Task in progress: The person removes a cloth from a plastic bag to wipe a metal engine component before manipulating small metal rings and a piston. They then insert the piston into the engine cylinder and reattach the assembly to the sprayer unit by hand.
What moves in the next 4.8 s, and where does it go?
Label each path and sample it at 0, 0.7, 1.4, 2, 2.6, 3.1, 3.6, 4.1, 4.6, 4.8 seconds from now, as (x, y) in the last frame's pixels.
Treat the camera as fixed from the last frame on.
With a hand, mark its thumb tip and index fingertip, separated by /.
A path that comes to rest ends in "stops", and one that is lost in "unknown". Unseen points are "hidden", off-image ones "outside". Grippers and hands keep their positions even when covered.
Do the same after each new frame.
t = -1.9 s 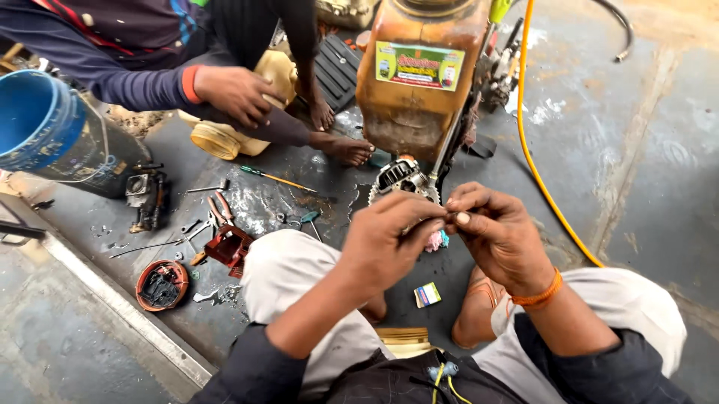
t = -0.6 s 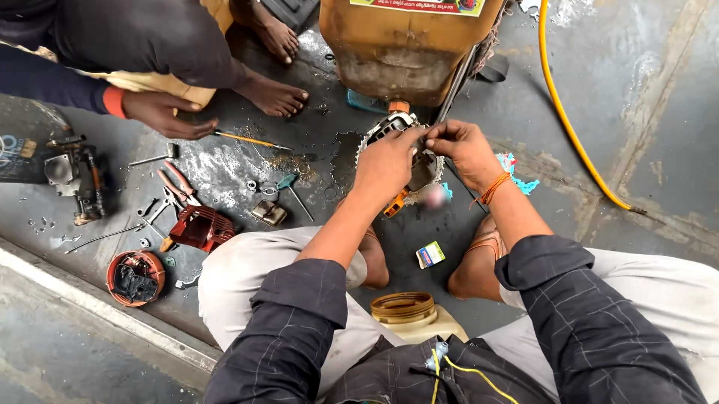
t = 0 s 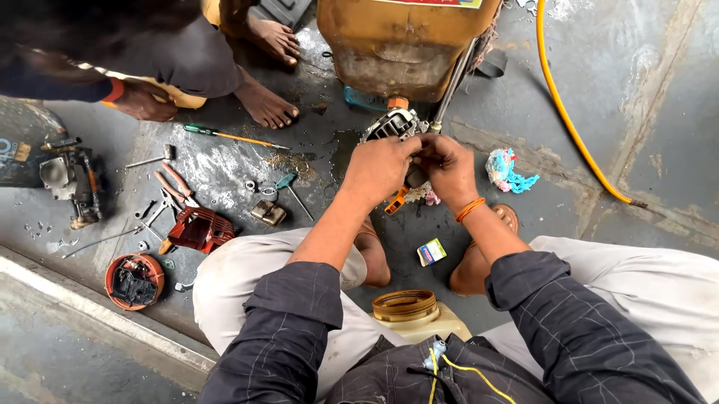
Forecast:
left hand: (410, 156)/(412, 150) (413, 158)/(410, 149) (409, 152)/(403, 136) (406, 156)/(399, 139) (404, 161)/(399, 141) (406, 160)/(400, 140) (411, 159)/(404, 138) (412, 159)/(404, 139) (404, 158)/(412, 131) (409, 151)/(414, 133)
right hand: (417, 160)/(417, 147) (417, 158)/(421, 132) (416, 156)/(415, 136) (414, 159)/(414, 139) (415, 161)/(413, 141) (416, 161)/(414, 140) (419, 159)/(418, 139) (417, 161)/(417, 139) (419, 157)/(419, 129) (427, 150)/(418, 126)

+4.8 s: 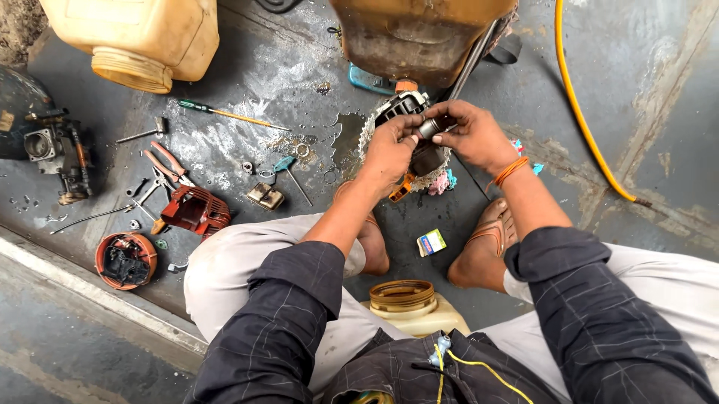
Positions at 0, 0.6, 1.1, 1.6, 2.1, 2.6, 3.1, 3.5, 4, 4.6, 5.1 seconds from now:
left hand: (417, 139)/(422, 120) (419, 133)/(422, 114) (418, 133)/(421, 115) (411, 131)/(406, 120) (398, 139)/(403, 116) (426, 132)/(420, 107) (426, 127)/(424, 107) stops
right hand: (436, 138)/(428, 112) (436, 136)/(424, 110) (440, 133)/(428, 115) (419, 145)/(414, 115) (428, 144)/(417, 112) (443, 129)/(428, 109) (445, 129)/(431, 110) stops

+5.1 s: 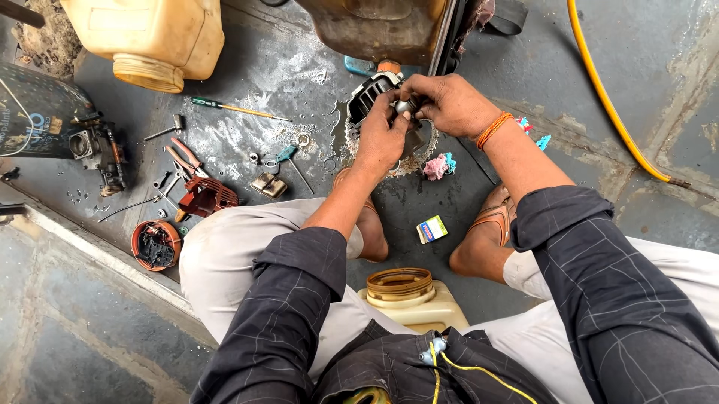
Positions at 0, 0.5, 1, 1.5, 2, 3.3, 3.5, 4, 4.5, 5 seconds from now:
small silver metal piston: (403, 108) (403, 109) (408, 102) (352, 128) hidden hidden (402, 91) (423, 101) (438, 102) (438, 99)
thin dark metal piston ring: hidden hidden (432, 81) (411, 163) (449, 117) (449, 93) (443, 99) (440, 102) hidden hidden
left hand: (408, 112)/(403, 94) (407, 113)/(404, 94) (389, 90)/(386, 89) (367, 138)/(399, 70) (417, 148)/(426, 127) (397, 91)/(404, 86) (395, 85)/(399, 70) (425, 99)/(429, 90) (439, 98)/(442, 88) (433, 104)/(438, 96)
right hand: (424, 110)/(404, 94) (422, 113)/(403, 97) (436, 102)/(429, 70) (416, 183)/(419, 163) (475, 116)/(462, 119) (455, 96)/(456, 92) (447, 96)/(447, 92) (440, 107)/(441, 104) (448, 114)/(455, 111) (444, 114)/(450, 108)

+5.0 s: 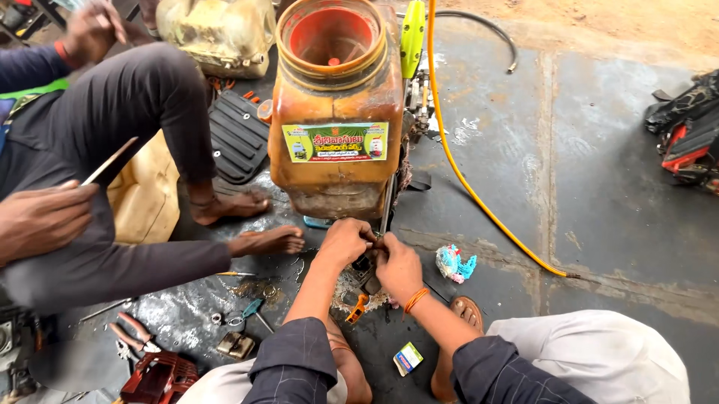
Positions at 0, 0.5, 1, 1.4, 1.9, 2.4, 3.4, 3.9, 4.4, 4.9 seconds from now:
small silver metal piston: (372, 241) (365, 242) (362, 246) (366, 248) (366, 244) (367, 246) (368, 247) (359, 250) stops
left hand: (369, 245)/(371, 239) (367, 244)/(369, 239) (363, 247)/(369, 237) (367, 248)/(368, 241) (366, 248)/(368, 241) (364, 252)/(369, 242) (368, 254)/(363, 241) (363, 258)/(354, 244) (363, 264)/(346, 244) (364, 262)/(346, 241)
right hand: (379, 251)/(382, 247) (379, 255)/(379, 249) (372, 252)/(375, 248) (374, 247)/(376, 249) (373, 256)/(378, 251) (370, 255)/(374, 253) (375, 243)/(371, 234) (365, 242)/(363, 238) (370, 256)/(361, 247) (367, 251)/(360, 244)

